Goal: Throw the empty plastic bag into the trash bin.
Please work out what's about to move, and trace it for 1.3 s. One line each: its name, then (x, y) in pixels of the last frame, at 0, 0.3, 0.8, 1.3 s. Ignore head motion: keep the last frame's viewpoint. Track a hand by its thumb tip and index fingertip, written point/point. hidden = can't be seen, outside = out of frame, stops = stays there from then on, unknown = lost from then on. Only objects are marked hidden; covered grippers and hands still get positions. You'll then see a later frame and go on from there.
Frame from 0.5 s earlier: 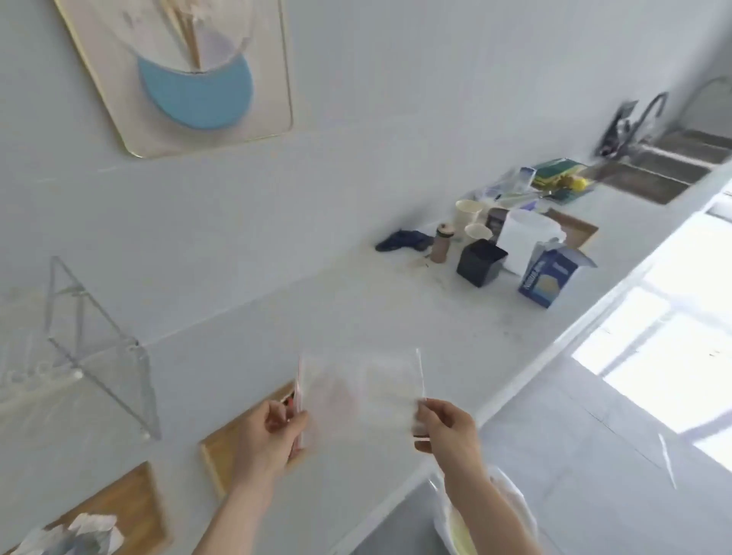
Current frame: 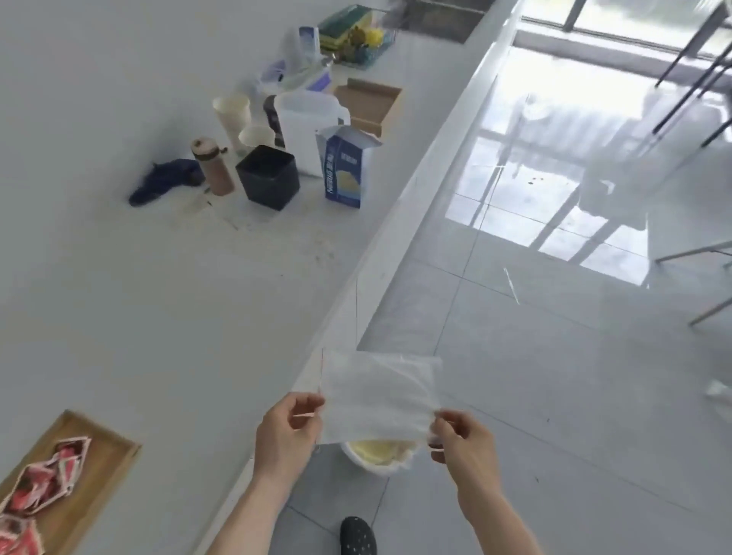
clear plastic zip bag: (379, 397) (400, 433) (389, 431) (383, 417)
left hand: (318, 417)/(324, 407) (348, 444)/(356, 430) (352, 448)/(357, 437) (366, 446)/(356, 429)
right hand: (442, 427)/(435, 419) (453, 461)/(447, 455) (429, 442)/(425, 438) (418, 425)/(432, 423)

